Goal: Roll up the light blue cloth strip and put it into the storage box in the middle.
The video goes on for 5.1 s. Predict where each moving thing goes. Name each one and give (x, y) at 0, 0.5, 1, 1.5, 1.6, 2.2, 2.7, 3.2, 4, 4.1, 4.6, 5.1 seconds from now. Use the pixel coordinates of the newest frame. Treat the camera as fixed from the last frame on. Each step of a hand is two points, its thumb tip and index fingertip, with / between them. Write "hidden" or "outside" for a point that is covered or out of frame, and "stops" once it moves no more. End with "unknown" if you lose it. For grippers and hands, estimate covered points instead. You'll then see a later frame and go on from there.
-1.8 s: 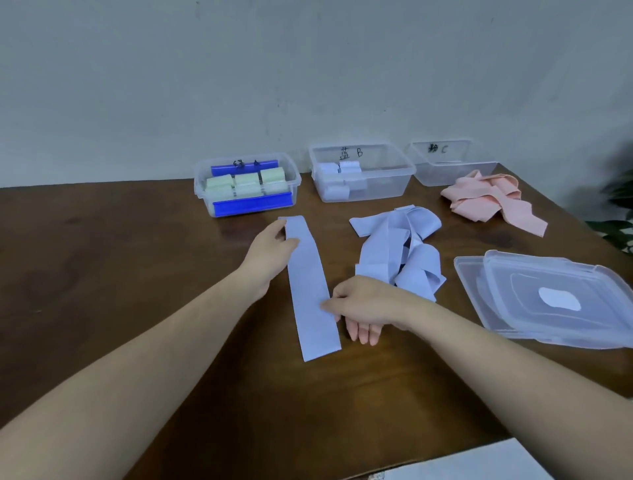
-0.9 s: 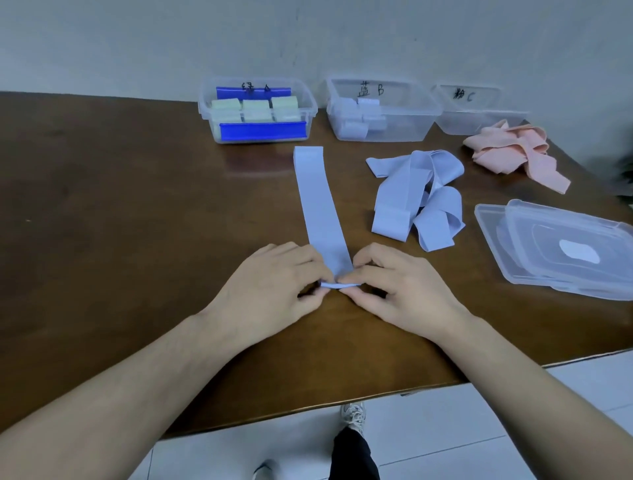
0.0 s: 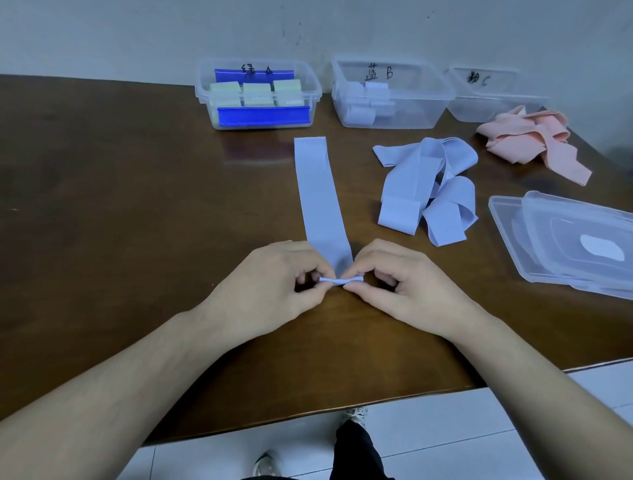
left hand: (325, 284)/(329, 285) (327, 278)/(332, 275) (328, 269)/(330, 266) (323, 257)/(325, 261) (323, 256)/(327, 260) (326, 268)/(328, 263) (323, 254)/(324, 258) (323, 262)/(323, 252) (323, 263)/(325, 260) (322, 263)/(326, 255) (320, 250)/(329, 235) (321, 248)/(325, 235)
right hand: (351, 283)/(344, 279) (349, 277)/(335, 262) (347, 269)/(337, 263) (341, 256)/(334, 253) (341, 260)/(334, 254) (344, 267)/(334, 264) (340, 264)/(329, 250) (339, 258)/(327, 248) (343, 266)/(336, 253) (344, 261)/(335, 249) (345, 253)/(330, 240) (337, 245)/(327, 229)

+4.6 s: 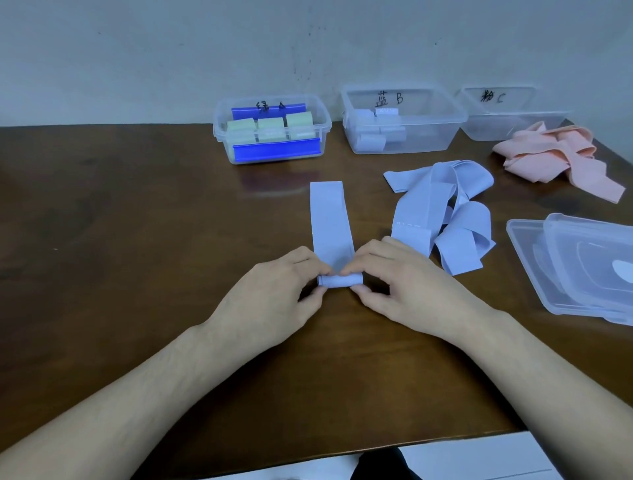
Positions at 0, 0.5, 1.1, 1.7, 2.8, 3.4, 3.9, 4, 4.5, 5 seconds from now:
light blue cloth strip: (332, 240) (332, 234) (335, 255) (334, 247) (339, 288) (338, 280) (339, 274) (338, 271) (342, 273) (342, 317)
left hand: (328, 284)/(338, 268) (330, 280)/(334, 267) (333, 297)/(338, 287) (328, 277)/(335, 275) (340, 313)/(348, 298) (331, 303)/(341, 291) (330, 293)/(337, 286) (329, 286)/(337, 279) (323, 299)/(336, 282) (332, 327)/(345, 310)
right hand: (353, 286)/(339, 273) (345, 278)/(336, 261) (353, 302)/(345, 288) (348, 287)/(340, 272) (354, 326)/(344, 307) (351, 312)/(342, 290) (347, 295)/(336, 279) (349, 294)/(340, 275) (350, 294)/(346, 280) (352, 338)/(343, 311)

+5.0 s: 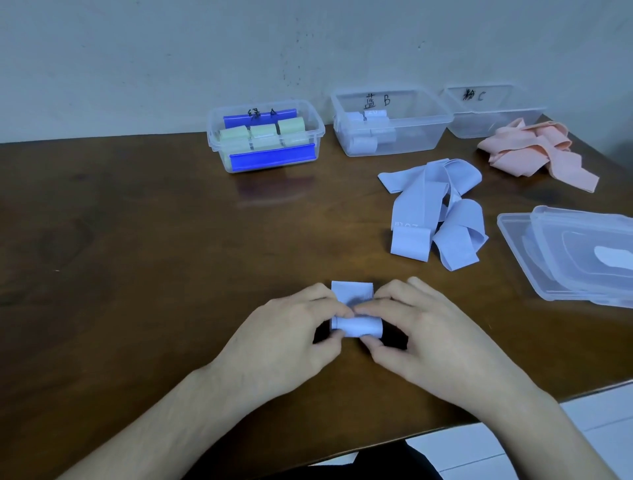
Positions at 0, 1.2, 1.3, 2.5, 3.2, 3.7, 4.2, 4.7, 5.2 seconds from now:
light blue cloth strip: (355, 319) (358, 284) (357, 279) (376, 270) (412, 169) (417, 107) (411, 107) (395, 132) (388, 141)
left hand: (347, 329)/(357, 312) (343, 289)/(337, 246) (343, 275)/(318, 238) (391, 275)/(386, 255) (417, 179)/(409, 167) (419, 112)/(417, 100) (379, 100)/(386, 101) (374, 124)/(382, 126) (374, 126)/(381, 125)
right hand: (367, 337)/(355, 313) (362, 299)/(355, 276) (360, 294)/(356, 262) (366, 294)/(369, 242) (428, 174)/(422, 151) (433, 106)/(428, 103) (421, 99)/(417, 98) (408, 122)/(409, 123) (406, 140)/(401, 134)

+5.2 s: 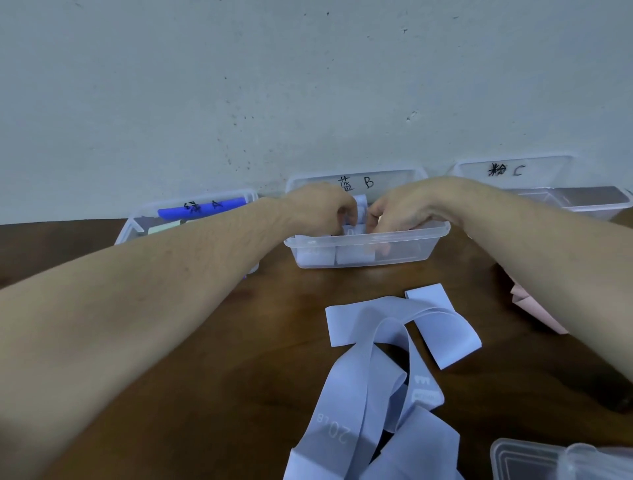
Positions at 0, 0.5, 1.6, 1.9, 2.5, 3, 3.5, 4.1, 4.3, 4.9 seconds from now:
light blue cloth strip: (348, 404) (348, 404) (316, 469) (242, 463) (124, 479) (223, 422) (277, 430) outside outside outside
left hand: (339, 225)/(352, 220) (349, 226)/(357, 226) (270, 479)/outside outside outside (142, 303)/(149, 289) (254, 341)/(258, 306) outside outside outside
right hand: (379, 251)/(373, 240) (383, 198)/(371, 215) outside/(304, 445) outside/(280, 444) outside outside/(211, 440) (259, 479)/outside outside outside outside

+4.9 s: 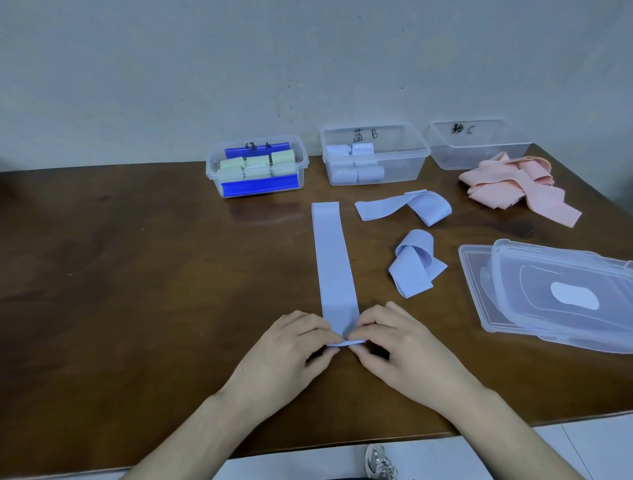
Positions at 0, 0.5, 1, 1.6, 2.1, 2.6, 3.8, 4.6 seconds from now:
light blue cloth strip: (334, 272) (335, 269) (336, 266) (337, 263) (334, 273) (333, 282) (331, 271) (335, 286)
left hand: (337, 348)/(341, 340) (336, 334)/(339, 329) (334, 333)/(338, 325) (334, 321)/(339, 314) (339, 331)/(341, 328) (337, 339)/(341, 328) (326, 322)/(331, 314) (338, 337)/(337, 335)
right hand: (354, 344)/(345, 338) (351, 332)/(344, 330) (351, 327)/(341, 324) (350, 324)/(344, 317) (355, 329)/(346, 326) (354, 343)/(347, 335) (353, 337)/(343, 322) (351, 341)/(341, 334)

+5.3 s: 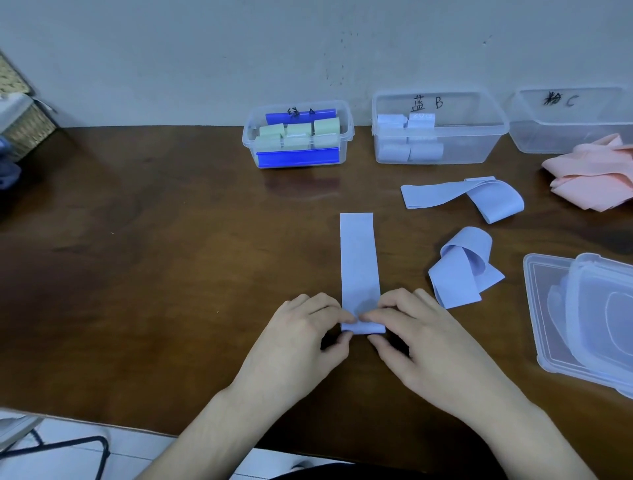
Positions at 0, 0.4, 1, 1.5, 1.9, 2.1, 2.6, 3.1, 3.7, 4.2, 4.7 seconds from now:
light blue cloth strip: (360, 277) (360, 274) (360, 269) (362, 303) (362, 301) (363, 300) (362, 291) (363, 287) (363, 304) (363, 323) (364, 317)
left hand: (350, 330)/(353, 321) (351, 329)/(356, 317) (348, 321)/(354, 304) (350, 354)/(359, 343) (347, 344)/(355, 327) (348, 340)/(356, 332) (350, 331)/(357, 321) (344, 313)/(357, 305) (351, 338)/(359, 317) (353, 354)/(362, 331) (349, 337)/(358, 321)
right hand: (375, 338)/(362, 323) (374, 333)/(364, 318) (373, 317)/(363, 304) (377, 358)/(368, 346) (370, 355)/(363, 340) (371, 347)/(363, 333) (372, 334)/(365, 320) (375, 329)/(368, 312) (377, 337)/(368, 318) (377, 359)/(368, 340) (375, 348)/(367, 323)

